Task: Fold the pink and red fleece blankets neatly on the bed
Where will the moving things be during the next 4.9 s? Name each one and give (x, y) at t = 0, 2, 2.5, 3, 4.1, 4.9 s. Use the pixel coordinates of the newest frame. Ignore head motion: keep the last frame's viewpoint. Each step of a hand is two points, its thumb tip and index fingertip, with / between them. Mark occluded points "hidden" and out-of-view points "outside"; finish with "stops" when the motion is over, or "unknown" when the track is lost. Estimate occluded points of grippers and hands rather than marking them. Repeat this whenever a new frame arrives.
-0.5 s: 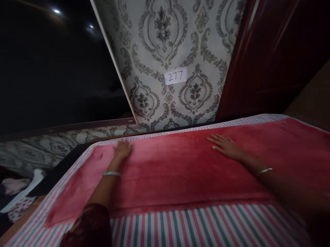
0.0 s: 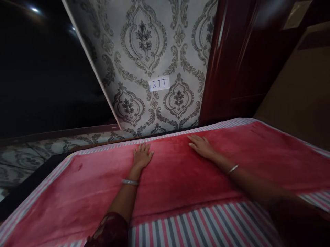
right hand: (187, 145)/(184, 138) (275, 140)/(271, 133) (281, 150)/(279, 142) (307, 154)/(302, 147) (247, 162)/(242, 150) (223, 174)/(216, 161)

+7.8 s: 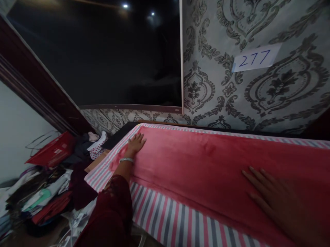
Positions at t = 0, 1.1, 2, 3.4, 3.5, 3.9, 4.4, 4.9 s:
left hand: (145, 139)/(144, 134) (187, 140)/(188, 133) (178, 130)/(176, 125) unknown
right hand: (250, 194)/(242, 172) (271, 163)/(269, 152) (261, 154)/(260, 145) outside outside outside outside outside

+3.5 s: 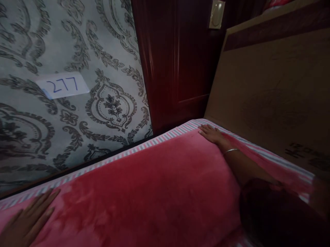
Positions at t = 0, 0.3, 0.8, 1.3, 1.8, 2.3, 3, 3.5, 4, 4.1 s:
right hand: (199, 131)/(197, 127) (200, 130)/(200, 125) (173, 178)/(166, 164) (227, 145)/(222, 138) (218, 154)/(214, 144) (259, 163)/(253, 153) (237, 163)/(233, 150) (201, 178)/(197, 163) stops

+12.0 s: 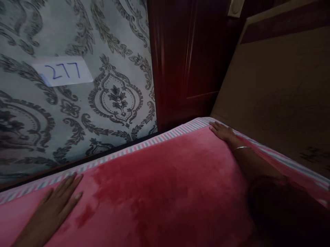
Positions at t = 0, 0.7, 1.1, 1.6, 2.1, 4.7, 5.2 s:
pink-red fleece blanket: (121, 207) (121, 207) (121, 207) (121, 207) (121, 207) (144, 213) (137, 222)
right hand: (211, 126)/(211, 122) (129, 209)/(129, 182) (208, 150)/(205, 141) (232, 144)/(226, 136) unknown

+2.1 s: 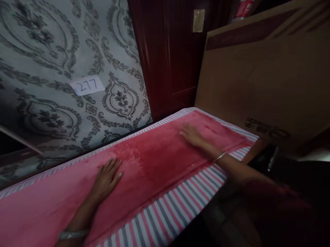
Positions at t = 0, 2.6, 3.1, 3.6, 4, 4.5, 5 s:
pink-red fleece blanket: (124, 175) (147, 170) (143, 172) (137, 180) (141, 177) (138, 181) (138, 178)
left hand: (120, 173)/(121, 162) outside outside outside (98, 227)/(102, 213) (93, 234)/(100, 215) (98, 240)/(106, 218)

